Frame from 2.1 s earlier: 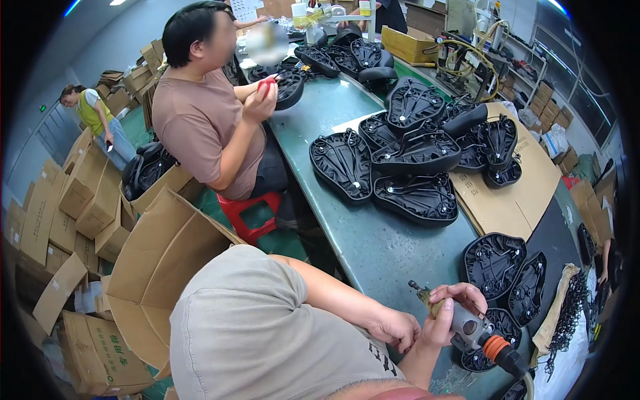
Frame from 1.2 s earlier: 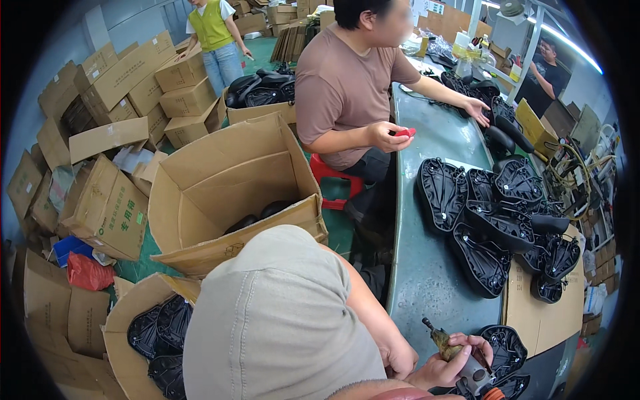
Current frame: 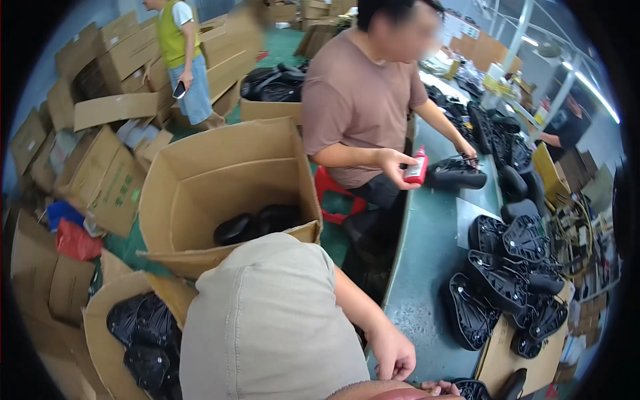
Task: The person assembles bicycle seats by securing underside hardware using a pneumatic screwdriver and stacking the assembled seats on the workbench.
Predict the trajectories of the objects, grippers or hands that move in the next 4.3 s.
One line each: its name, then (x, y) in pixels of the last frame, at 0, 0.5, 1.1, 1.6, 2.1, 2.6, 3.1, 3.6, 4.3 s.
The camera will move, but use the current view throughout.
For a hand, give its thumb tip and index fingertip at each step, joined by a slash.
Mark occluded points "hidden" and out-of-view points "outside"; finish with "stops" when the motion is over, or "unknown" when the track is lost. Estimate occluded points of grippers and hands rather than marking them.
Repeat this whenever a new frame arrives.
pneumatic screwdriver: outside (429, 399) hidden hidden outside outside outside outside (489, 390)
black bicycle seat: (470, 390) (470, 390) (470, 390) (470, 390) (470, 390) outside (418, 387) (403, 380) (401, 381)
left hand: (380, 387)/(389, 385) (430, 347)/(436, 347) unknown
right hand: (434, 395)/(448, 391) (432, 396)/(436, 388) (419, 399)/outside outside outside outside outside (479, 394)/(491, 396) (490, 374)/(493, 375)

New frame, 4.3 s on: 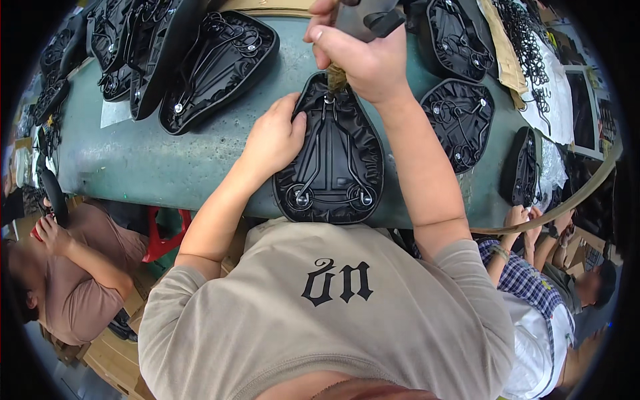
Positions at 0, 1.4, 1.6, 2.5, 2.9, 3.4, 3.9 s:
pneumatic screwdriver: (358, 25) (496, 172) (491, 161) (482, 210) (455, 189) (528, 200) (467, 129)
black bicycle seat: (330, 155) (338, 140) (339, 138) (318, 128) (313, 132) (304, 143) (167, 176)
left hand: (301, 115)/(295, 96) (339, 119)/(349, 111) (338, 118)/(350, 110) (324, 129)/(314, 103) (326, 133)/(317, 103) (305, 140)/(305, 122) (148, 195)/(137, 192)
right hand: (312, 32)/(319, 21) (494, 162)/(512, 128) (476, 146)/(491, 113) (460, 197)/(485, 150) (399, 161)/(423, 147) (501, 178)/(519, 144) (445, 131)/(452, 119)

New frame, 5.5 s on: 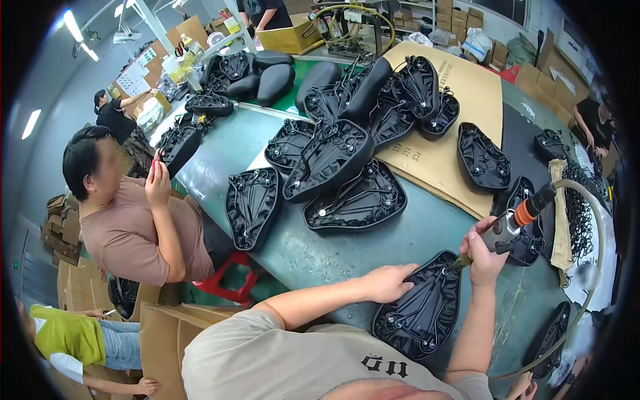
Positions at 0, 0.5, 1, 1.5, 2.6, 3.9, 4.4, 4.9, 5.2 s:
pneumatic screwdriver: (502, 230) (502, 233) (522, 338) (509, 319) (501, 342) (514, 307) (513, 303) (514, 312) (504, 321)
black bicycle seat: (420, 308) (424, 308) (430, 295) (424, 287) (425, 287) (372, 243) (273, 143) (283, 160) (283, 160)
left hand: (411, 284)/(418, 265) (412, 277)/(409, 268) (419, 275)/(435, 251) (429, 276)/(438, 270) (429, 287)/(436, 268) (350, 249)/(336, 241) (268, 150)/(246, 147) (410, 201)/(413, 190) (500, 209)/(487, 198)
right hand: (475, 230)/(481, 226) (480, 226)/(486, 216) (521, 323)/(535, 300) (492, 304)/(508, 286) (487, 331)/(505, 307) (496, 296)/(507, 286) (495, 292)/(507, 282) (492, 299)/(510, 285) (481, 306)/(506, 292)

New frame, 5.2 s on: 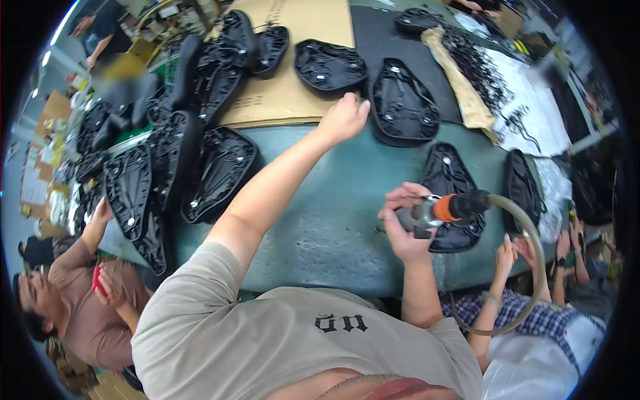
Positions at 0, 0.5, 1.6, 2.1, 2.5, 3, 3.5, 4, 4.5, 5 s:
pneumatic screwdriver: (422, 215) (447, 242) (344, 132) (340, 148) (431, 222) (402, 205) (423, 253) (374, 247) (411, 268) (418, 191)
black bicycle seat: (403, 102) (358, 161) (321, 245) (321, 245) (309, 212) (315, 212) (306, 217) (305, 220) (306, 217) (136, 188)
left hand: (364, 104)/(347, 102) (326, 159)/(315, 157) (304, 210)/(298, 209) (302, 209)/(295, 211) (281, 199)/(265, 179) (309, 195)/(320, 186) (313, 205)/(310, 189) (315, 214)/(310, 195) (313, 216)/(308, 195) (138, 199)/(130, 207)
right hand: (383, 213)/(404, 184) (407, 232)/(424, 211) (314, 138)/(317, 137) (316, 144)/(318, 138) (433, 206)/(425, 161) (368, 202)/(370, 179) (424, 246)/(415, 199) (343, 235)/(355, 210) (402, 265)/(413, 216) (386, 193)/(390, 176)

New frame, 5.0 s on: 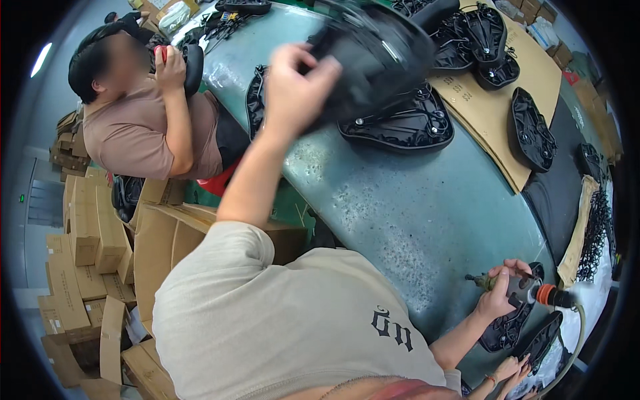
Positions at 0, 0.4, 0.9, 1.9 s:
pneumatic screwdriver: (520, 290) (507, 323) (519, 299) (511, 328)
black bicycle seat: (365, 60) (285, 33) hidden hidden
black bicycle seat: (510, 312) (510, 312) (510, 312) (469, 247)
left hand: (330, 66)/(309, 64) (281, 30)/(266, 28) (298, 2)/outside (425, 248)/(449, 216)
right hand: (504, 269)/(517, 262) (497, 294)/(513, 290) (516, 283)/(518, 286) (501, 297)/(531, 288)

